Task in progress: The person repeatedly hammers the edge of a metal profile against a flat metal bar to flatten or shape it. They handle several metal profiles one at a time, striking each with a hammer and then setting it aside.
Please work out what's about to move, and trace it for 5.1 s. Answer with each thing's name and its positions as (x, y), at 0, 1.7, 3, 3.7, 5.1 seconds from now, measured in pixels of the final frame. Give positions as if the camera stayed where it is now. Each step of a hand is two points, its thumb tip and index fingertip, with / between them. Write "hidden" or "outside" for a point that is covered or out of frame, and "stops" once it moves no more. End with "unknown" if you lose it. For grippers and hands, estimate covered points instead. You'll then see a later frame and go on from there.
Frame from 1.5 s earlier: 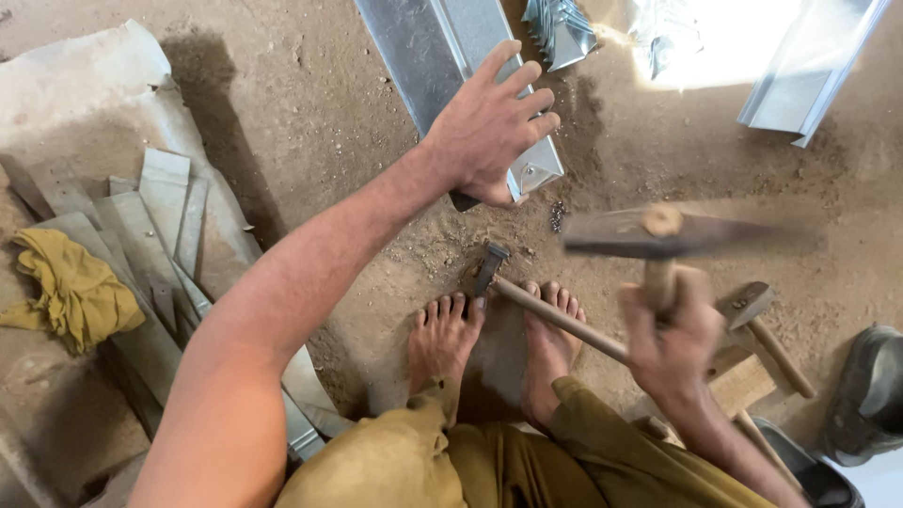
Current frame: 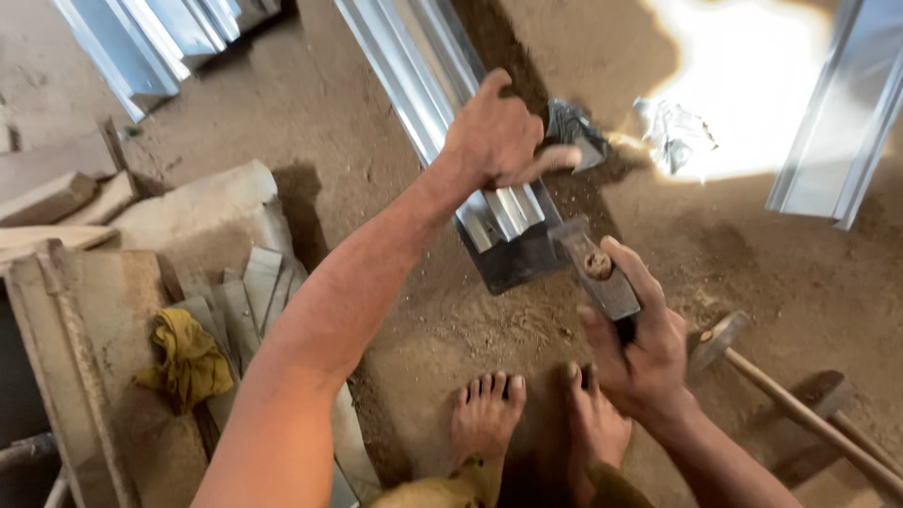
small square-faced hammer: (604, 282) (609, 377) (609, 377) (609, 377) (651, 385)
galvanized metal profile: (423, 85) (454, 132) (465, 166) (460, 154) (469, 171)
small triangular metal end cap: hidden (698, 285) (607, 302) (601, 293) (520, 271)
left hand: (577, 149)/(500, 165) outside (532, 301)/(573, 239) (537, 289)/(562, 247) (535, 285)/(514, 244)
right hand: (580, 306)/(605, 250) (710, 269)/(730, 241) (590, 304)/(619, 265) (588, 305)/(607, 276) (644, 383)/(665, 381)

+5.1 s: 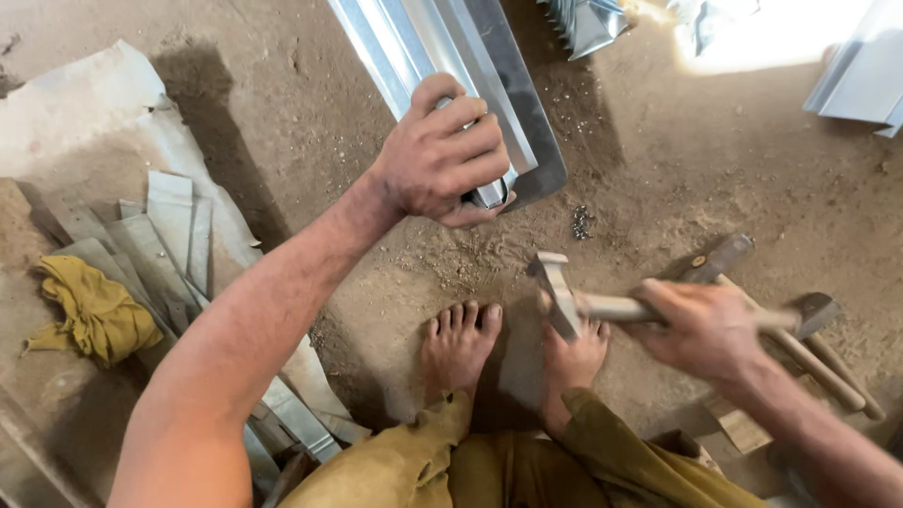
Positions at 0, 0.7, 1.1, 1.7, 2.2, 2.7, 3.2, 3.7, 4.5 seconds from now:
long-handled cross-peen hammer: (769, 322) (769, 322) (769, 322) (769, 322) (769, 322) (769, 322) (763, 326) (692, 299) (644, 344)
small square-faced hammer: (628, 309) (613, 209) (626, 284) (576, 320) stops
galvanized metal profile: (423, 56) (436, 77) (427, 88) (438, 137) (432, 131) (413, 144) (414, 137) (438, 124) (443, 124)
small triangular metal end cap: (491, 195) (500, 200) (500, 215) (500, 253) (499, 235) (473, 240) (470, 230) (489, 213) (496, 212)
left hand: (509, 212)/(485, 160) (518, 203)/(493, 170) (523, 230)/(502, 194) (518, 264)/(467, 198) (521, 239)/(492, 178) (494, 249)/(465, 186) (497, 239)/(466, 175) (508, 223)/(480, 161) (511, 220)/(486, 159)
right hand: (621, 307)/(643, 304) (594, 194)/(640, 213) (605, 246)/(645, 271) (497, 238)/(494, 228) (595, 242)/(598, 229) (542, 229)/(538, 224) (695, 262)/(731, 241) (702, 343)/(717, 323) (630, 316)/(651, 307)

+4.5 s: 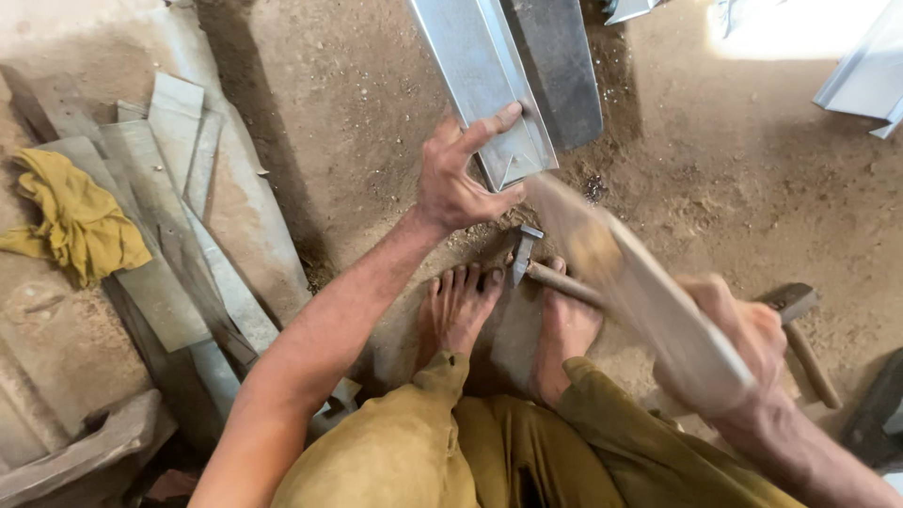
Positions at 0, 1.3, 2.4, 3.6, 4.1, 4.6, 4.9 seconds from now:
long-handled cross-peen hammer: (656, 303) (632, 246) (756, 190) stops
galvanized metal profile: (476, 71) (481, 40) (534, 52) (555, 24) (606, 96) (538, 0) (543, 4)
left hand: (529, 181)/(515, 112) (537, 174)/(524, 104) (511, 133)/(565, 33) (535, 74)/outside unknown
right hand: (643, 277)/(662, 272) (634, 277)/(653, 278) (616, 200)/(603, 179) (555, 118)/(602, 54) (608, 122)/(594, 107) (567, 141)/(556, 134) (590, 154)/(598, 132)

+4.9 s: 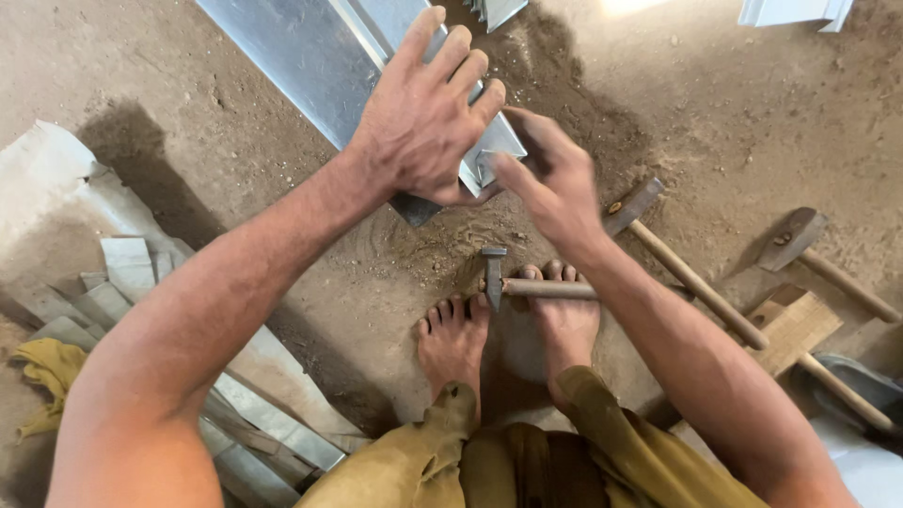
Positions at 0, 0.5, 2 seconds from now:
long-handled cross-peen hammer: (677, 265) (685, 267) (784, 258)
galvanized metal profile: (409, 42) (446, 83) (404, 7)
right hand: (513, 163)/(517, 136) (699, 316)/(718, 308) (639, 314)/(661, 313)

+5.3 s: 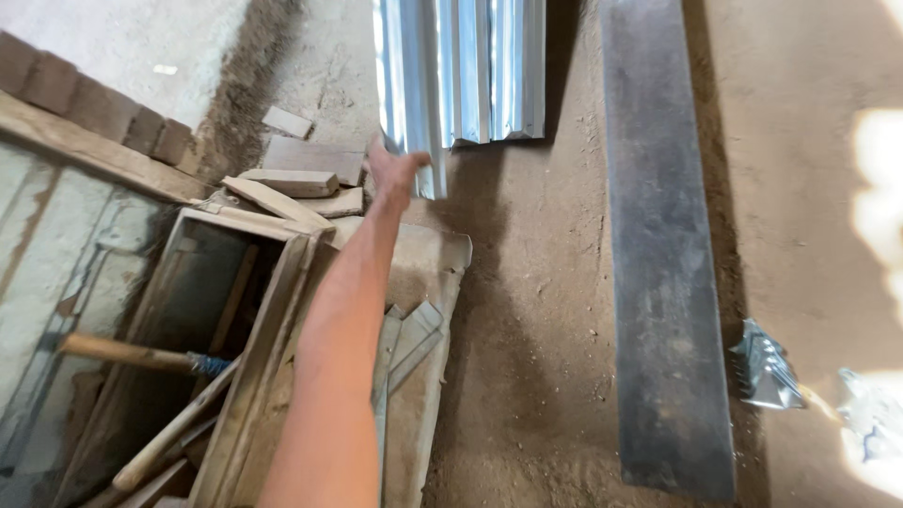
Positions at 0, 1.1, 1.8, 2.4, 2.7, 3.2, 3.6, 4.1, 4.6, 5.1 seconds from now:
galvanized metal profile: hidden hidden outside outside outside outside outside outside outside (696, 317)
left hand: (431, 164)/(379, 134) (473, 172)/(479, 139) outside outside outside outside outside outside outside (626, 464)/(683, 444)

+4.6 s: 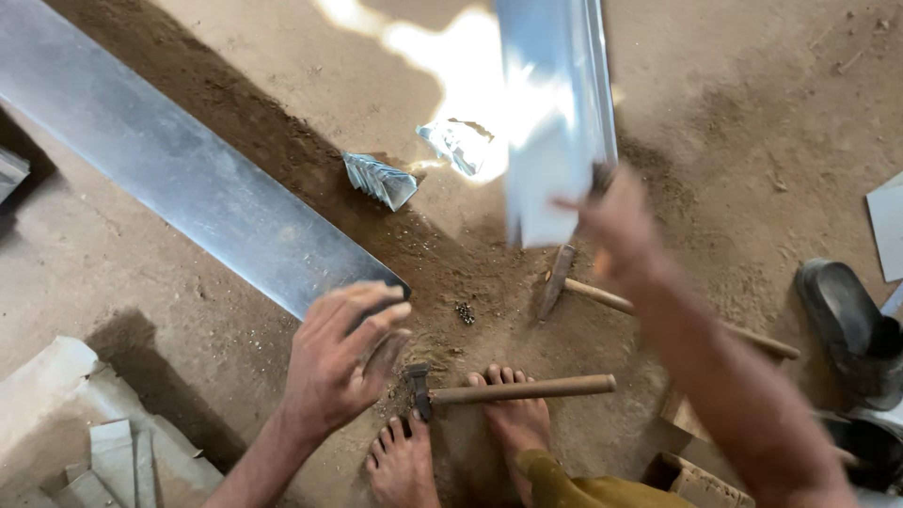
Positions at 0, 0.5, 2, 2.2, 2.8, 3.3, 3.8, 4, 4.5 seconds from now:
small square-faced hammer: (498, 392) (498, 392) (498, 392) (498, 392) (498, 392) (498, 392) (501, 396) (523, 383) (487, 293)
galvanized metal profile: (555, 106) (227, 215) (277, 253) (277, 255) (272, 255) (258, 263) (270, 265) (275, 255) (294, 267)
small triangular metal end cap: hidden hidden (459, 327) (458, 326) (458, 323) (435, 332) (372, 344) (366, 324) (364, 325)
left hand: (414, 342)/(409, 309) (354, 339)/(362, 287) (382, 339)/(381, 279) (387, 336)/(384, 276) (395, 338)/(390, 285) (397, 341)/(378, 300) (391, 352)/(361, 320) (376, 342)/(348, 310) (364, 333)/(343, 305)
right hand: (546, 198)/(572, 170) (427, 288)/(427, 262) (453, 338)/(452, 308) (449, 336)/(443, 302) (441, 329)/(444, 295) (423, 395)/(451, 283) (464, 407)/(468, 367) (499, 396)/(515, 372) (476, 300)/(491, 291)

